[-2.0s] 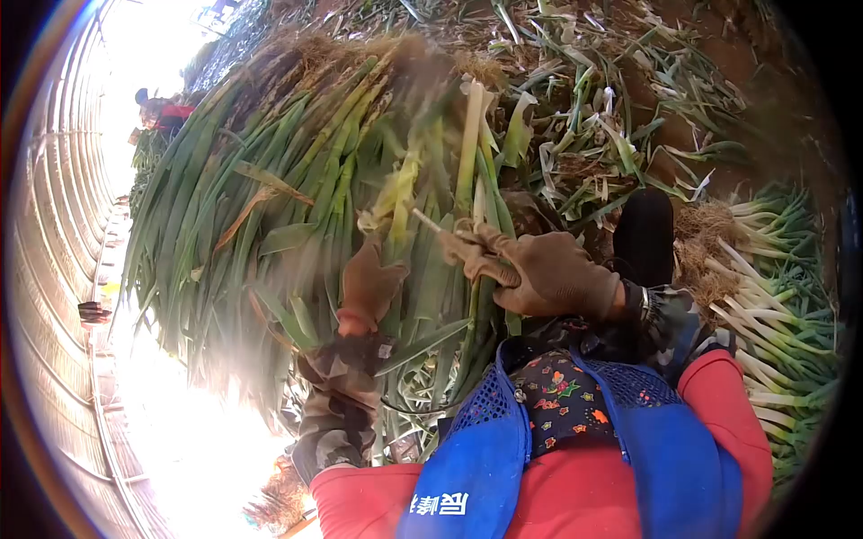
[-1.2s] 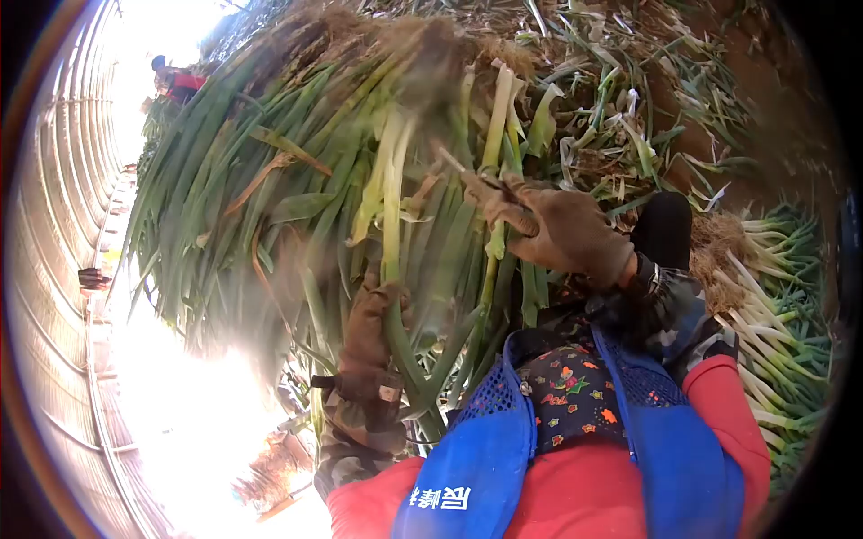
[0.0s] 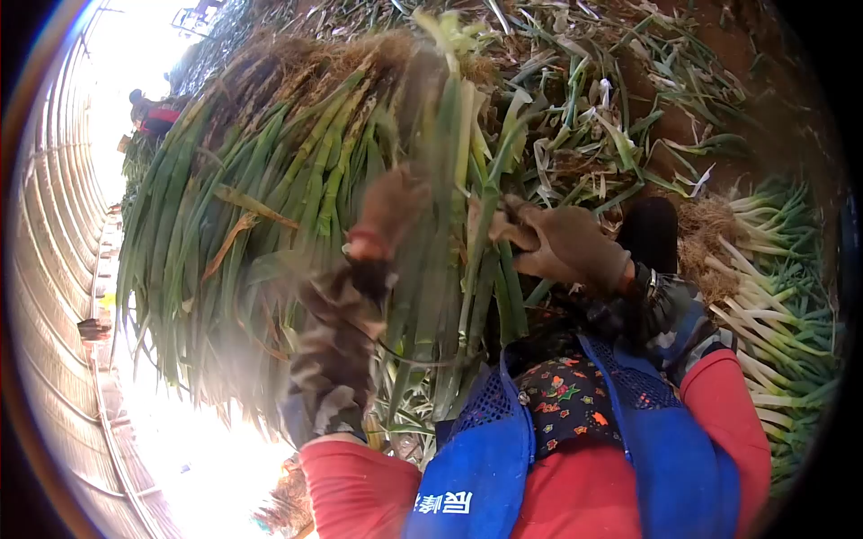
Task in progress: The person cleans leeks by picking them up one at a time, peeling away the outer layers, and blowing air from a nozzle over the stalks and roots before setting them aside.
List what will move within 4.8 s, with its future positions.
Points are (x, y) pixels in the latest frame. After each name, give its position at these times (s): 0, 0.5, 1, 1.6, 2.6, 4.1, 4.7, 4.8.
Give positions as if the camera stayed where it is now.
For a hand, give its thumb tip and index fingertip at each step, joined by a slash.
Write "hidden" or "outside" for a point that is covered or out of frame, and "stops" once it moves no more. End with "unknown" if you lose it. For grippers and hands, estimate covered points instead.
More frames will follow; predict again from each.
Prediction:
cloth-wrapped air nozzle: (502, 224) (575, 27) (568, 156) (485, 252) (489, 213) (458, 192) (491, 192) (489, 196)
leek with ragged yellowish sheath: (438, 168) (433, 44) (594, 129) hidden hidden hidden hidden hidden
slender leek with green leaves: hidden (424, 202) (428, 202) (415, 240) (423, 238) (419, 290) (459, 278) (460, 274)
left hand: (426, 186)/(423, 184) (403, 185)/(408, 197) (446, 211)/(421, 198) (423, 232)/(422, 219) (356, 149)/(348, 142) (438, 292)/(429, 254) (479, 285)/(467, 239) (475, 290)/(468, 239)
right hand: (524, 258)/(521, 204) (544, 47)/(540, 9) (574, 163)/(571, 117) (512, 301)/(500, 233) (509, 254)/(509, 195) (467, 228)/(468, 178) (507, 218)/(508, 170) (507, 217)/(508, 167)

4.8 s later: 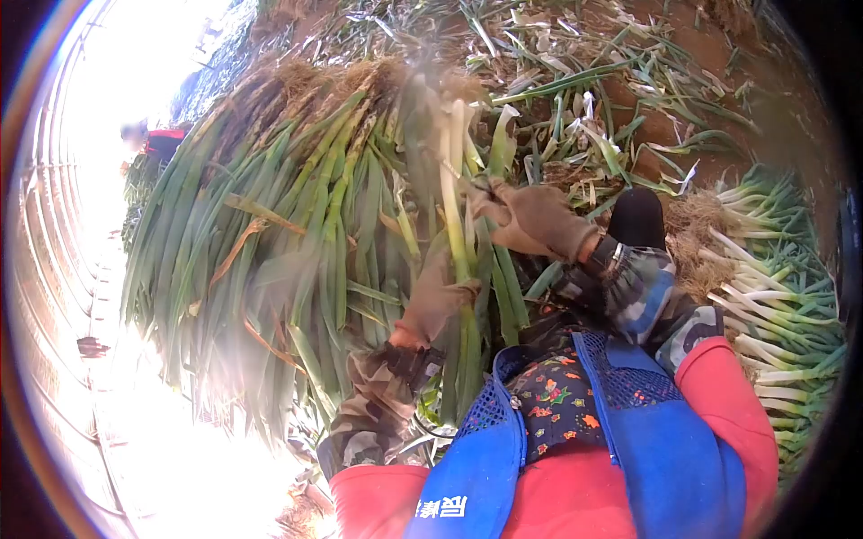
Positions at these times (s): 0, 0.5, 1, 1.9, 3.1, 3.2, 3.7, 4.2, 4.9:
cloth-wrapped air nozzle: (483, 197) (402, 220) (461, 203) (445, 273) (445, 216) (443, 215) (422, 171) (414, 181) (509, 172)
long leek with forked leaves: hidden hidden (334, 217) (369, 276) (414, 283) (415, 279) (417, 274) (401, 278) (427, 231)
left hand: (475, 284)/(465, 239) (346, 230)/(335, 222) (350, 248)/(334, 226) (384, 297)/(369, 275) (452, 315)/(415, 297) (453, 318)/(415, 295) (451, 318)/(417, 288) (412, 326)/(413, 311) (437, 274)/(435, 234)
right hand: (500, 214)/(499, 170) (430, 252)/(413, 202) (488, 242)/(480, 188) (478, 307)/(456, 244) (471, 247)/(462, 200) (468, 248)/(460, 199) (441, 197)/(445, 162) (433, 216)/(445, 177) (524, 225)/(517, 169)

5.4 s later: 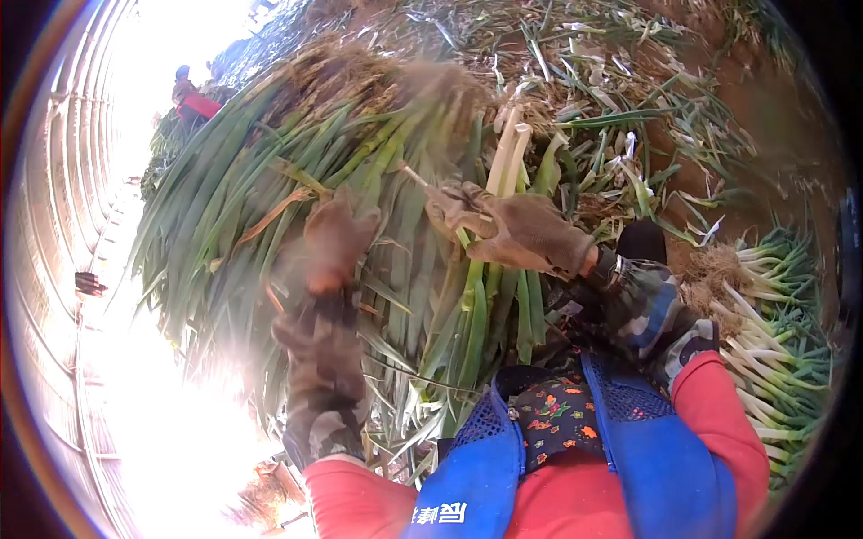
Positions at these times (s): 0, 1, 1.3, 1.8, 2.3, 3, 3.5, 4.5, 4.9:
cloth-wrapped air nozzle: (450, 205) (479, 225) (458, 222) (482, 227) (484, 259) (494, 221) (478, 194) (474, 182) (454, 208)
thin leek with green leaves: (371, 182) (397, 166) (369, 151) (393, 172) (410, 206) (427, 235) (428, 222) (438, 227) (470, 214)
left hand: (374, 215)/(349, 194) (447, 260)/(438, 258) (363, 163)/(355, 159) (369, 196)/(356, 195) (404, 226)/(413, 231) (425, 251)/(426, 264) (429, 254)/(428, 265) (438, 274)/(433, 277) (440, 290)/(439, 282)
right hand: (478, 253)/(475, 191) (503, 268)/(499, 203) (485, 267)/(477, 202) (505, 273)/(504, 203) (516, 309)/(507, 240) (511, 263)/(509, 204) (497, 228)/(498, 178) (485, 213)/(485, 168) (480, 249)/(486, 196)

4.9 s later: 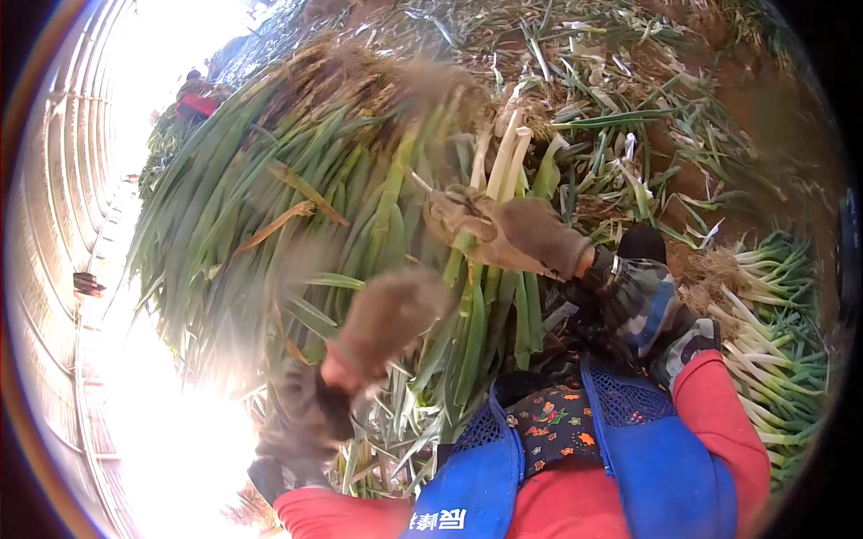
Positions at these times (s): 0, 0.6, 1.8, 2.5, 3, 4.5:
cloth-wrapped air nozzle: (453, 216) (454, 211) (462, 167) (466, 183) (567, 347) (568, 331)
thick leek with white stalk: (386, 209) (390, 194) (406, 214) (404, 214) (427, 209) (582, 211)
left hand: (438, 301)/(437, 292) (406, 218)/(377, 194) (425, 256)/(396, 236) (420, 255)/(401, 234) (424, 272)/(439, 228) (481, 257)/(481, 227)
right hand: (479, 258)/(485, 203) (469, 246)/(481, 197) (468, 190)/(477, 159) (480, 217)/(483, 173) (611, 351)/(599, 297) (593, 206)/(601, 205)

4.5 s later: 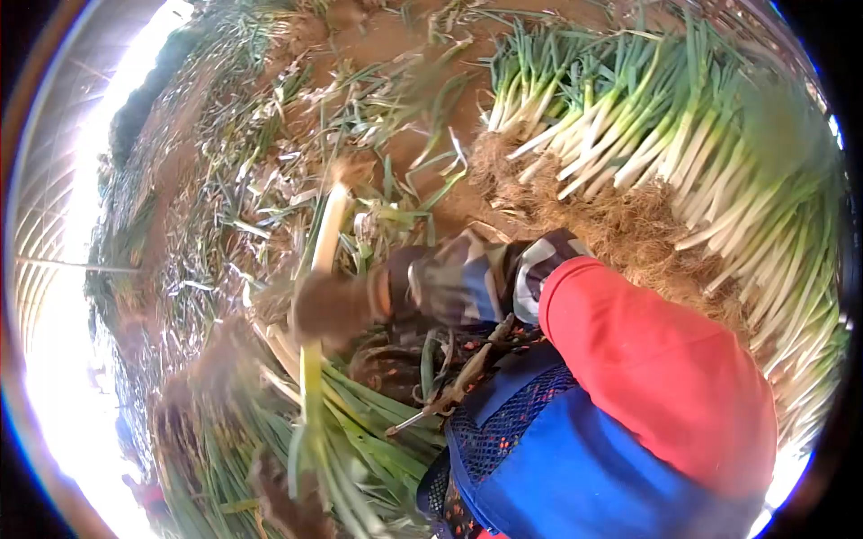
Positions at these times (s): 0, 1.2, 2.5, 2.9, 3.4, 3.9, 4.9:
short leafless leek stalk: hidden (424, 194) (419, 193) (309, 164) (227, 168) (224, 152) outside
left hand: (306, 465)/(290, 449) (355, 429)/(333, 412) (352, 411)/(327, 400) (343, 405)/(317, 381) (284, 267)/(272, 243) (208, 256)/(215, 255) outside
right hand: (327, 332)/(328, 325) (442, 224)/(444, 220) (414, 205)/(414, 199) (297, 166)/(288, 168) (198, 149)/(205, 170) (249, 87)/(249, 109) (316, 340)/(319, 333)

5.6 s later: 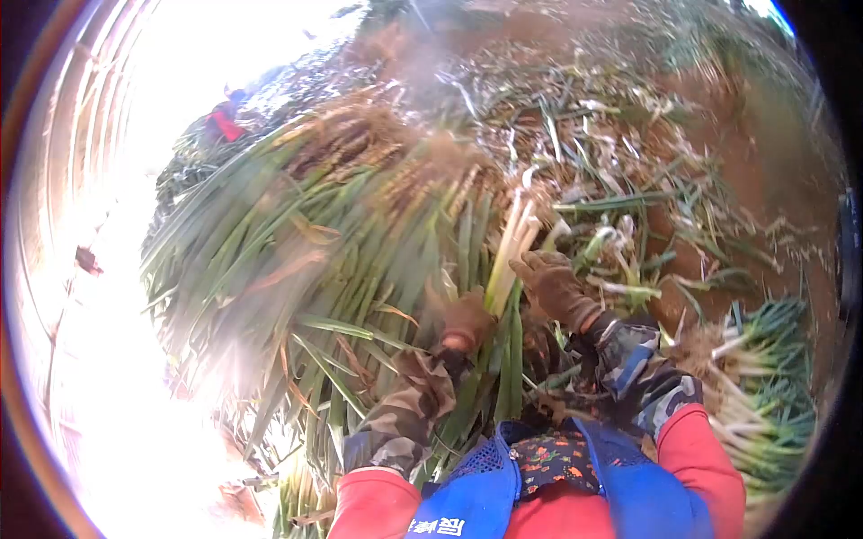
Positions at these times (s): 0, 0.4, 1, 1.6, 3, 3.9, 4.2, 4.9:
bunch of peeled leeks: (502, 283) (498, 295) (504, 315) (465, 319) (497, 334) (757, 283) (791, 348) hidden
left hand: (492, 314)/(481, 297) (499, 319)/(485, 300) (491, 351)/(496, 324) (472, 377)/(475, 345) (473, 400)/(478, 376) (453, 321)/(442, 291) (451, 324)/(442, 297) (500, 296)/(488, 287)
right hand: (526, 287)/(517, 264) (514, 247)/(500, 234) (542, 245)/(527, 239) (580, 206)/(613, 146) (522, 313)/(508, 301) (746, 295)/(750, 301) (790, 336)/(789, 349) (601, 308)/(601, 291)

